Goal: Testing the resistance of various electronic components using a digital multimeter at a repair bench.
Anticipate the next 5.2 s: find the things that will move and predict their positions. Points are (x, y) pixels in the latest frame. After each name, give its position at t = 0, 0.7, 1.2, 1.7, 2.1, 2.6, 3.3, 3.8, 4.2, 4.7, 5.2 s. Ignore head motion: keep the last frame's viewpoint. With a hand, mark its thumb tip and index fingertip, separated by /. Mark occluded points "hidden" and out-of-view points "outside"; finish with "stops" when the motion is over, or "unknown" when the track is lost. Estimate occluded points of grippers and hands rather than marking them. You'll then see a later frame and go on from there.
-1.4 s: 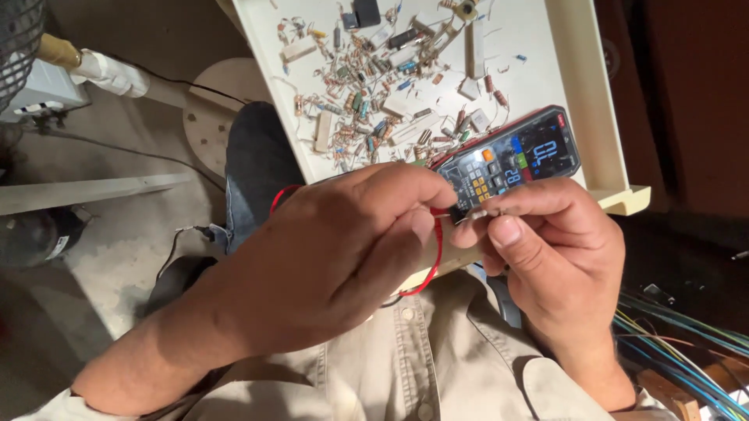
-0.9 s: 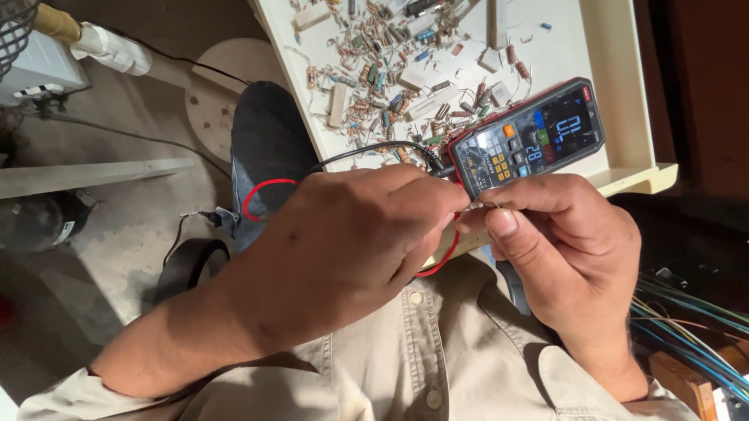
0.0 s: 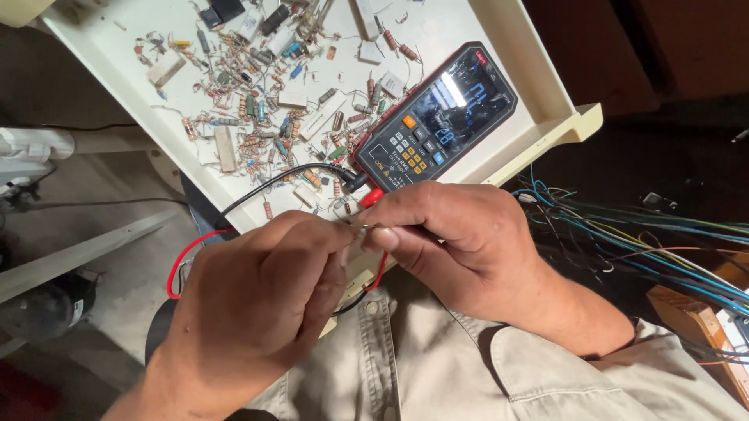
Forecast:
red and gray multimeter probe: hidden hidden hidden (104, 286) (85, 265) (143, 203) (172, 171) (131, 177) (164, 177) (177, 155) (158, 185)
black multimeter probe: (426, 234) (427, 232) (428, 232) (521, 190) (570, 168) (573, 177) (554, 171) (553, 171) (557, 168) (549, 161) (440, 173)
left hand: (320, 269)/(343, 246) (327, 261)/(344, 239) (315, 271)/(343, 255) (270, 224)/(271, 219) (259, 184)/(268, 184) (321, 170)/(312, 183) (348, 174)/(335, 166) (287, 161)/(289, 165) (311, 171)/(320, 165) (304, 171)/(322, 171) (354, 178)/(337, 178)
right hand: (379, 234)/(367, 222) (379, 231)/(367, 225) (381, 232)/(367, 220) (528, 161)/(536, 131) (589, 173)/(572, 140) (585, 177)/(570, 154) (571, 175)/(556, 147) (573, 175)/(557, 144) (576, 170)/(562, 141) (569, 164)/(552, 136) (426, 196)/(416, 157)

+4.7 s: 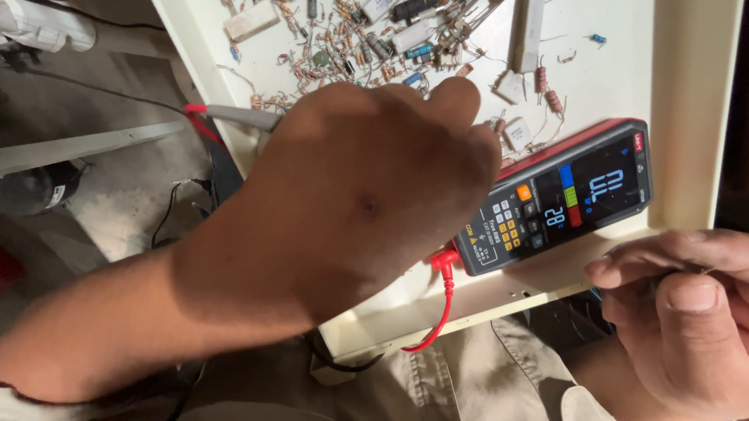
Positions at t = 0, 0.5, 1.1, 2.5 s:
red and gray multimeter probe: (240, 116) (235, 201) (469, 324) (213, 248)
black multimeter probe: (669, 272) (574, 271) (585, 290) (584, 316)
gray banded resistor: hidden (494, 278) (532, 276) (521, 289)
left hand: (382, 180)/(405, 192) (485, 259)/(477, 268) (541, 385)/(543, 289) (470, 303)/(464, 305)
right hand: (701, 292)/(682, 242) (546, 293)/(546, 235) (536, 280)/(529, 275) (526, 307)/(506, 302)

